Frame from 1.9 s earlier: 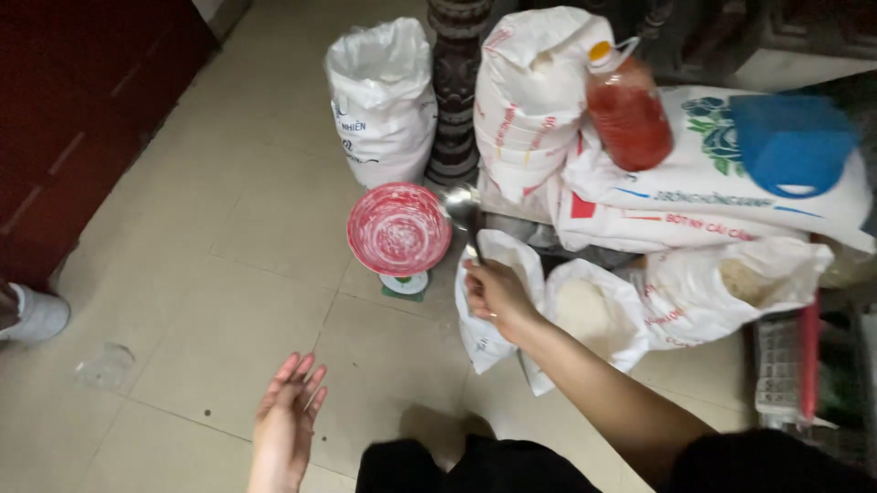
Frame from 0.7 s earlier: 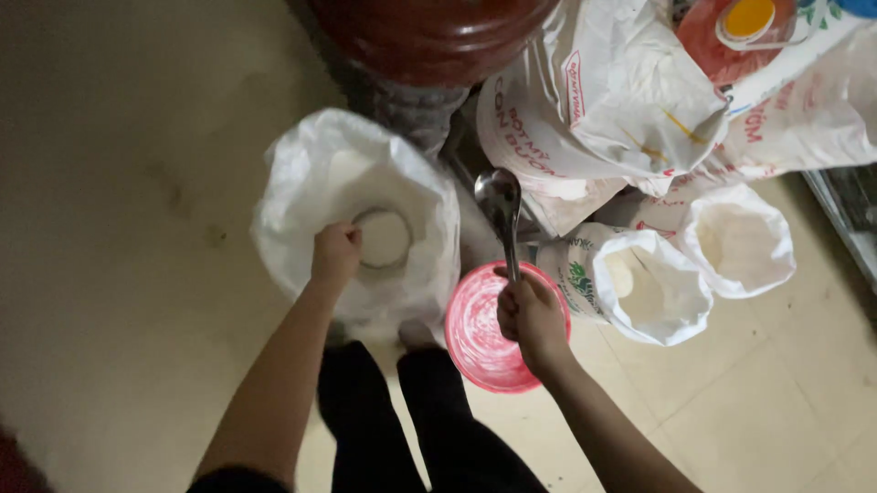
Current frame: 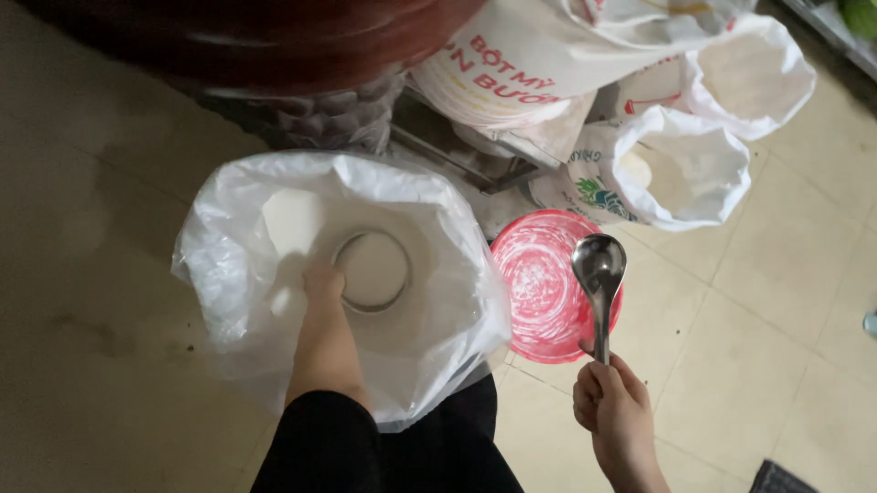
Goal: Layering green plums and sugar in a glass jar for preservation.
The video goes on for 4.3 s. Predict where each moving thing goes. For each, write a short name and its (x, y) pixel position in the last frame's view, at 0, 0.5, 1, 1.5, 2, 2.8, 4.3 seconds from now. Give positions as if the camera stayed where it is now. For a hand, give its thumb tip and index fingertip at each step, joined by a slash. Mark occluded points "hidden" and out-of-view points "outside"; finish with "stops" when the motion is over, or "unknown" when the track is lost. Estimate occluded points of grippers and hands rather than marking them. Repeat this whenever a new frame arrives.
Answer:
large metal spoon: (602, 299) (587, 305) (613, 321) (645, 369) outside outside outside
metal bowl of sugar: (371, 270) (400, 266) (426, 254) (601, 367) outside outside outside
left hand: (331, 267)/(328, 271) (349, 273)/(344, 278) (375, 272)/(373, 267) (462, 318)/(461, 323) (597, 396)/(590, 395) outside outside
right hand: (594, 367)/(577, 345) (587, 377)/(566, 352) (607, 392)/(591, 365) (640, 459)/(646, 427) outside outside outside

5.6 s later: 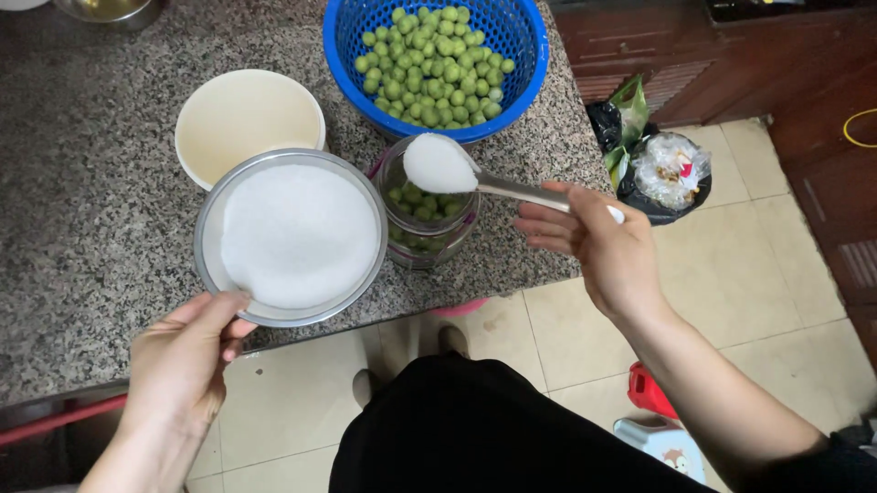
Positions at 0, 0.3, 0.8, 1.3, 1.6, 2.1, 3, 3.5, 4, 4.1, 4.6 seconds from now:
large metal spoon: (496, 185) (474, 209) (509, 175) (422, 216) (416, 219) (394, 213) (502, 195) (461, 216) (515, 158) (510, 156) (432, 210)
metal bowl of sugar: (292, 237) (290, 233) (300, 220) (322, 212) (325, 210) (325, 212) (296, 205) (297, 204) (302, 204) (311, 205) (332, 197)
left hand: (236, 300)/(238, 296) (234, 295)/(237, 292) (237, 280)/(239, 274) (262, 269)/(252, 259) (264, 267)/(256, 258) (265, 270)/(258, 258) (234, 264)/(229, 258) (232, 265)/(229, 258) (238, 264)/(239, 256) (248, 264)/(246, 253) (272, 253)/(262, 240)
right hand: (581, 193)/(546, 186) (506, 242)/(493, 216) (606, 194)/(570, 183) (459, 275)/(441, 243) (480, 227)/(450, 219) (502, 202)/(466, 203) (579, 198)/(548, 191) (477, 240)/(466, 221) (612, 176)/(580, 165) (609, 181)/(575, 169) (505, 194)/(471, 201)

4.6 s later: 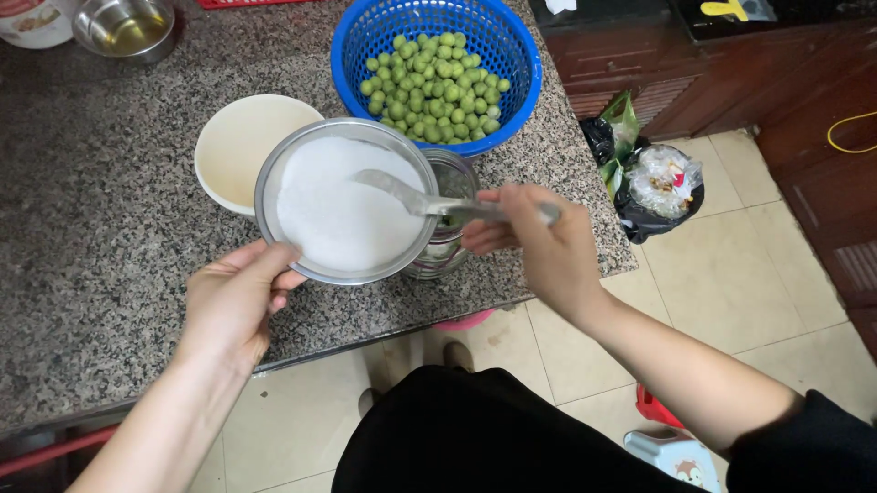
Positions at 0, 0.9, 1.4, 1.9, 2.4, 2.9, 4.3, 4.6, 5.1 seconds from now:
large metal spoon: (441, 205) (460, 177) (514, 169) (473, 203) (494, 190) (490, 189) (406, 203) (407, 187) (467, 162)
metal bowl of sugar: (347, 201) (346, 198) (324, 196) (316, 195) (317, 197) (319, 196) (334, 184) (335, 189) (324, 184)
left hand: (294, 254)/(284, 244) (298, 251)/(284, 246) (271, 249)/(267, 244) (260, 252)/(255, 247) (261, 253)/(261, 249) (263, 252)/(261, 249) (288, 239)/(276, 228) (290, 244)/(275, 233) (279, 237)/(261, 234)
right hand: (507, 187)/(476, 196) (562, 148)/(528, 159) (615, 146)/(579, 154) (500, 243)/(487, 222) (537, 228)/(523, 206) (548, 214)/(534, 204) (489, 179)/(459, 188) (510, 158)/(481, 169) (583, 142)/(553, 150)

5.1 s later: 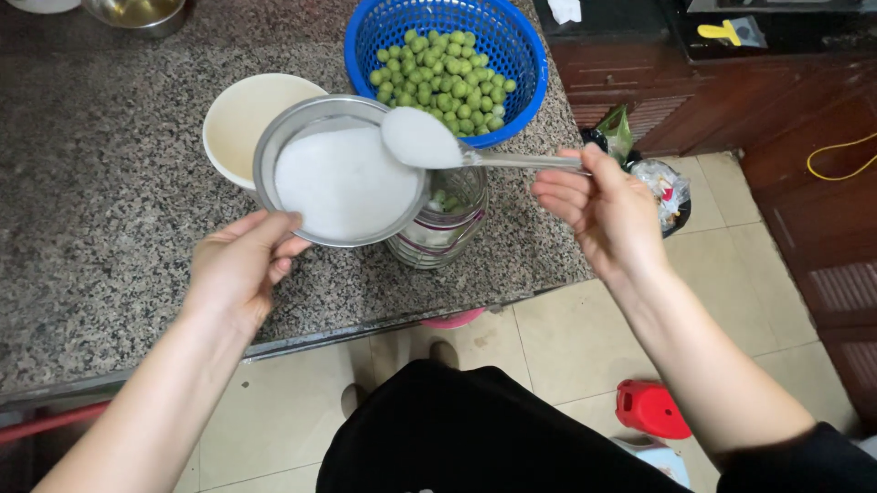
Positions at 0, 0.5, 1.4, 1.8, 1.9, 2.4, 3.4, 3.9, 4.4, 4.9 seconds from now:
large metal spoon: (482, 159) (524, 177) (453, 156) (462, 169) (467, 158) (469, 156) (335, 120) (330, 135) (371, 148) (466, 162)
metal bowl of sugar: (343, 170) (308, 176) (280, 146) (307, 126) (316, 120) (333, 105) (314, 84) (306, 100) (333, 115) (350, 114)
left hand: (296, 218)/(276, 214) (255, 226)/(252, 224) (216, 190)/(216, 186) (247, 167)/(247, 160) (255, 160)/(256, 155) (263, 122)/(273, 121) (255, 100)/(258, 92) (246, 110)/(249, 105) (270, 121)/(273, 117) (287, 124)/(287, 117)
right hand: (595, 147)/(565, 153) (603, 160)/(576, 168) (456, 138)/(476, 146) (498, 123)/(495, 150) (507, 123)/(507, 149) (511, 146)/(521, 162) (374, 152)/(360, 145) (418, 164)/(394, 153) (463, 191)/(440, 176) (569, 219)/(543, 196)

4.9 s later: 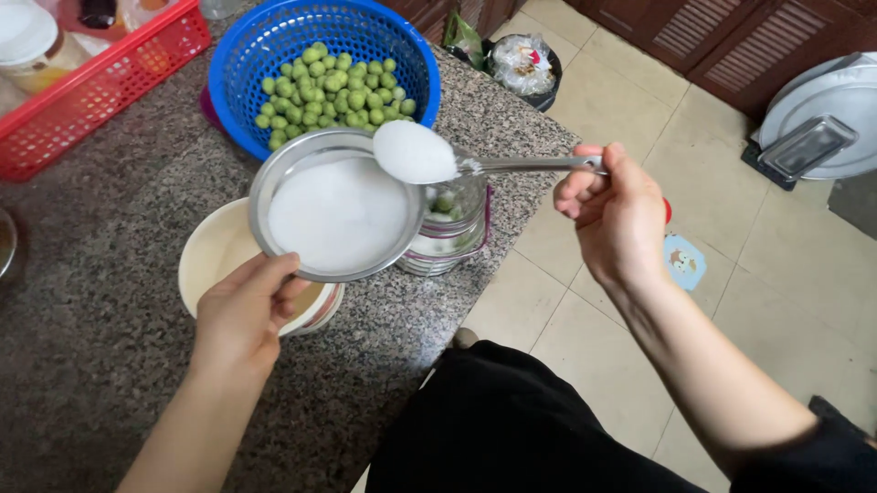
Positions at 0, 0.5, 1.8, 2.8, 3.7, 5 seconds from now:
large metal spoon: (485, 166) (521, 180) (468, 186) (513, 141) (393, 212) (507, 183)
metal bowl of sugar: (337, 205) (296, 194) (286, 211) (311, 199) (331, 197) (316, 200)
left hand: (296, 262)/(283, 255) (245, 260)/(242, 253) (232, 274)/(237, 263) (264, 255)/(269, 244) (296, 251)/(283, 242) (260, 261)/(258, 248)
right hand: (621, 147)/(581, 145) (622, 151)/(589, 157) (533, 151)/(528, 165) (648, 117)/(621, 139) (508, 197)/(482, 193) (550, 218)/(537, 211)

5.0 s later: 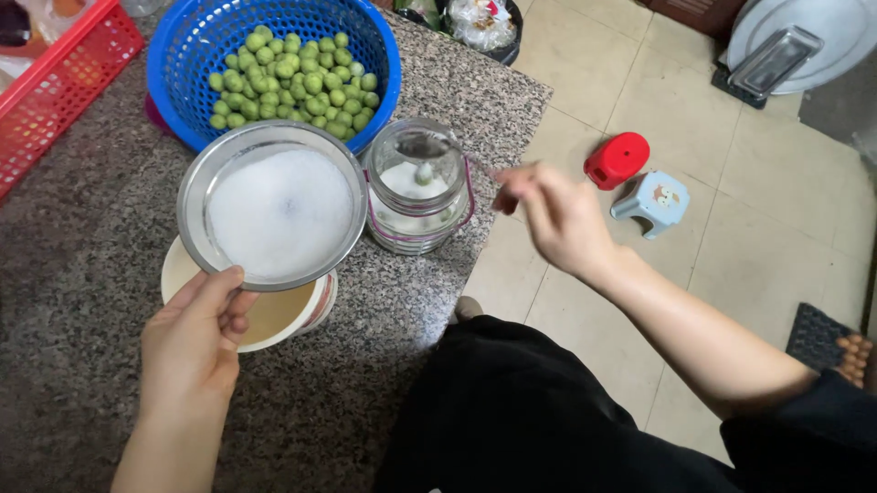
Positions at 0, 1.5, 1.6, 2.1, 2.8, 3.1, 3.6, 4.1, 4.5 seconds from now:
large metal spoon: (466, 155) (354, 395) (344, 397) (298, 375) stops
metal bowl of sugar: (273, 205) (347, 423) (335, 421) (287, 407) stops
handful of green plums: hidden hidden hidden hidden (283, 92) (289, 100) (255, 72) outside (370, 110)
left hand: (232, 276)/(230, 263) (342, 447)/(343, 443) (338, 444)/(339, 441) (332, 452)/(339, 454) (288, 136)/(223, 91) (315, 139)/(224, 111) (280, 114)/(230, 70) (312, 56)/outside (406, 148)/(331, 111)
right hand: (517, 182)/(504, 177) (534, 213)/(514, 221) (522, 192)/(504, 195) (415, 66)/(405, 63) (332, 98)/(263, 51) (341, 116)/(255, 66) (284, 88)/(237, 62) (306, 37)/outside (400, 126)/(344, 104)

